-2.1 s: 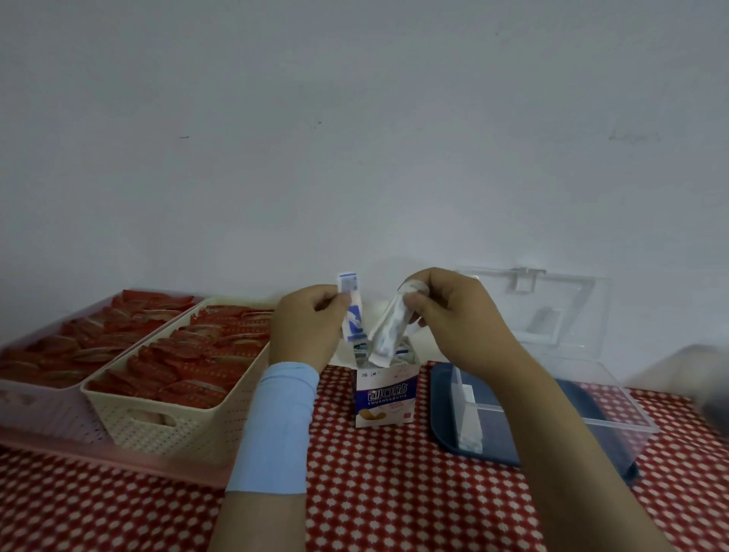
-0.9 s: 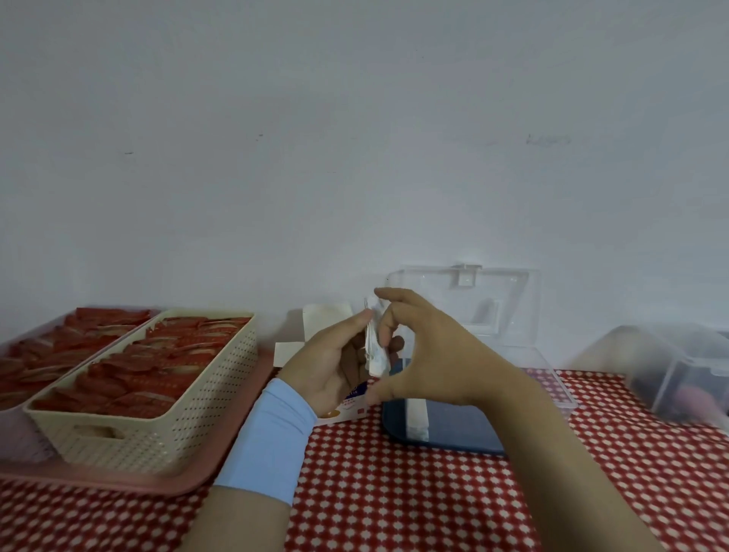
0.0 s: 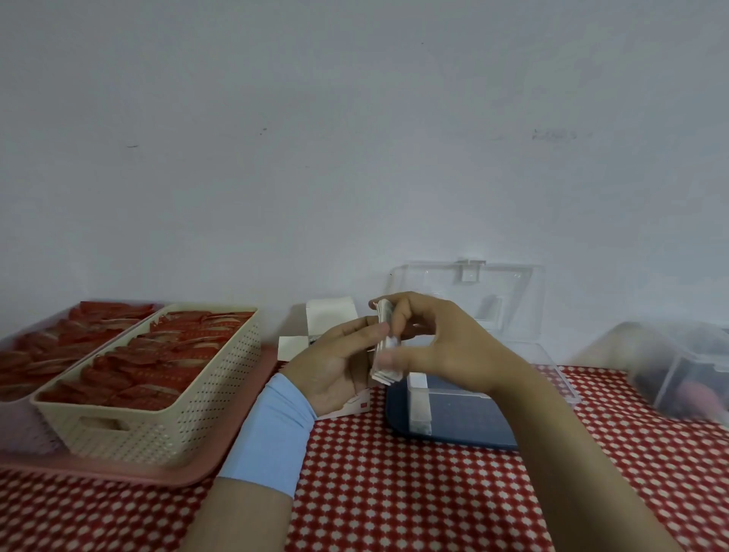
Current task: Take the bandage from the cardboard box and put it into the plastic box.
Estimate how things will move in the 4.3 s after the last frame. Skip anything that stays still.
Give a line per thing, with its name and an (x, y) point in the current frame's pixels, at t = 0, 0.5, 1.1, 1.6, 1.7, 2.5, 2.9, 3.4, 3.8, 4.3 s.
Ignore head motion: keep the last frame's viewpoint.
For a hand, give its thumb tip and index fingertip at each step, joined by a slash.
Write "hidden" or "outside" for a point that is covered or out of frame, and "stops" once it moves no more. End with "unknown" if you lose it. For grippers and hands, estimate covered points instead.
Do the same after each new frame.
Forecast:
bunch of wrapped bandages: (386, 341) (393, 360) (398, 341) (432, 333) (430, 333) (449, 396) (445, 406) (445, 408) (439, 407) (437, 407)
blue and white cardboard bandage box: (350, 401) (350, 401) (350, 401) (348, 381) (348, 379) (333, 378) stops
left hand: (390, 324)/(410, 324) (395, 343)/(406, 347) (389, 346)/(389, 341) (357, 374)/(367, 328) (354, 374)/(367, 327) (405, 362)/(399, 388) (406, 361)/(411, 377) (409, 359)/(412, 376) (408, 358)/(411, 372) (348, 305)/(360, 311)
right hand: (375, 360)/(398, 342) (408, 341)/(400, 340) (406, 336)/(402, 339) (433, 327)/(433, 332) (433, 326)/(432, 333) (444, 388)/(460, 387) (444, 400)/(462, 406) (462, 390)/(466, 399) (454, 396)/(453, 411) (442, 308)/(437, 318)

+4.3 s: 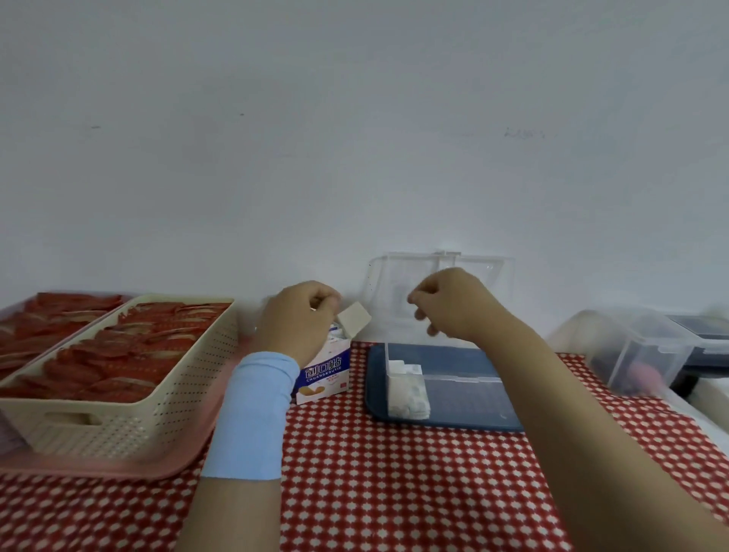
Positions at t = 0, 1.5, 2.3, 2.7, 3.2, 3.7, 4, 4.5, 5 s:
bunch of wrapped bandages: hidden (261, 283) (272, 291) (308, 307) (335, 325) (339, 309) (340, 321) (340, 328) (340, 315)
left hand: (329, 294)/(341, 300) (247, 278)/(251, 279) (258, 285)/(263, 284) (300, 292)/(311, 284) (327, 305)/(354, 305) (341, 297)/(363, 302) (338, 308)/(359, 313) (345, 316)/(363, 315) (340, 303)/(358, 309)
right hand: (419, 296)/(415, 306) (303, 330)/(296, 332) (307, 316)/(297, 312) (311, 286)/(310, 281) (334, 303)/(337, 282) (321, 347)/(345, 320) (328, 365)/(351, 330) (349, 293)/(344, 267) (333, 345)/(349, 319)

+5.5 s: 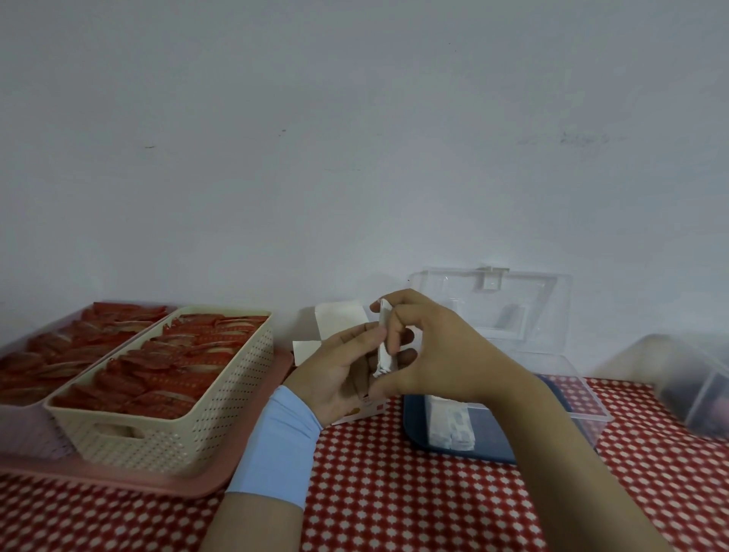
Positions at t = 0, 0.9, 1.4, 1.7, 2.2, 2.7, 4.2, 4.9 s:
bunch of wrapped bandages: (383, 339) (409, 351) (462, 356) (499, 364) (491, 421) (485, 423) stops
left hand: (386, 329)/(405, 330) (405, 353)/(409, 346) (457, 363)/(459, 357) (422, 349)/(415, 373) (427, 372)/(427, 394) (428, 371)/(428, 395) (342, 340)/(347, 328) (333, 335)/(347, 323)
right hand: (372, 387)/(392, 354) (423, 327)/(416, 325) (462, 356)/(458, 360) (507, 358)/(505, 361) (499, 408)/(498, 403) (490, 396)/(495, 403) (393, 322)/(379, 321) (351, 327)/(349, 331)

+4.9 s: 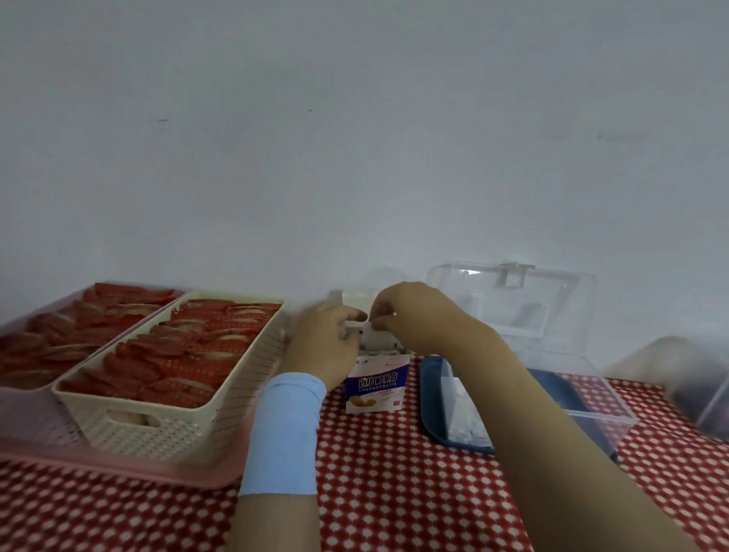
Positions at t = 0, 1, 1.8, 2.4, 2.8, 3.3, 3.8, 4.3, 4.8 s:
bunch of wrapped bandages: hidden (405, 333) (444, 335) (444, 347) (441, 359) (447, 354) (486, 341) (537, 379) (532, 424)
left hand: (354, 326)/(367, 315) (407, 323)/(405, 312) (448, 317)/(465, 323) (447, 328)/(466, 330) (450, 342)/(463, 345) (441, 358)/(444, 351) (478, 345)/(483, 339) (518, 380)/(506, 393) (499, 430)/(480, 425)
right hand: (372, 319)/(370, 323) (416, 304)/(413, 310) (438, 391)/(455, 345) (444, 345)/(443, 314) (458, 331)/(449, 335) (461, 330)/(457, 321) (492, 335)/(484, 343) (539, 373)/(546, 381) (539, 415)/(548, 426)

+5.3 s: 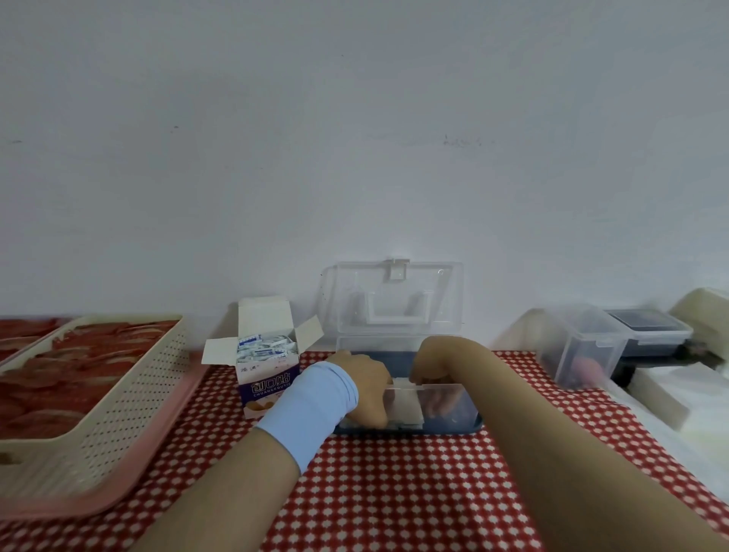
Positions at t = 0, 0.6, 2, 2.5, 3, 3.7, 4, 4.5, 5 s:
bunch of wrapped bandages: hidden hidden (280, 337) (285, 325) (294, 325) (298, 354) (291, 337) (287, 326) (290, 325)
left hand: (385, 416)/(374, 406) (279, 314)/(293, 312) (260, 332)/(246, 359) (250, 324)/(235, 350) (256, 290)/(271, 307) (308, 322)/(328, 336) (304, 304)/(324, 314) (288, 303)/(316, 305) (294, 311)/(318, 310)
right hand: (425, 387)/(430, 402) (355, 314)/(340, 320) (278, 316)/(277, 316) (299, 306)/(294, 308) (314, 309)/(299, 304) (303, 337)/(312, 294) (278, 390)/(301, 342) (277, 372)/(298, 343) (278, 367)/(302, 344)

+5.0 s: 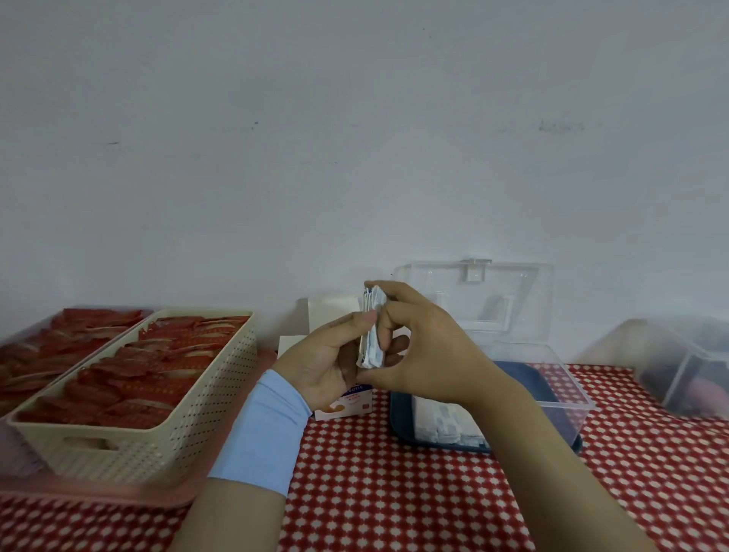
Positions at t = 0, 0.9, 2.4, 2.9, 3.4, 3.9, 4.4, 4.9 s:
bunch of wrapped bandages: (371, 328) (384, 353) (388, 343) (430, 327) (488, 337) (514, 402) (516, 418) (514, 418)
left hand: (377, 313)/(398, 312) (384, 335)/(406, 337) (387, 333)/(411, 335) (423, 342)/(426, 338) (485, 349)/(483, 354) (510, 425)/(475, 427) (503, 442)/(473, 427) (495, 438)/(480, 428)
right hand: (360, 372)/(386, 349) (395, 321)/(384, 319) (399, 320)/(386, 309) (439, 307)/(430, 304) (487, 333)/(484, 335) (509, 387)/(509, 372) (515, 390)/(514, 376) (527, 384)/(531, 388)

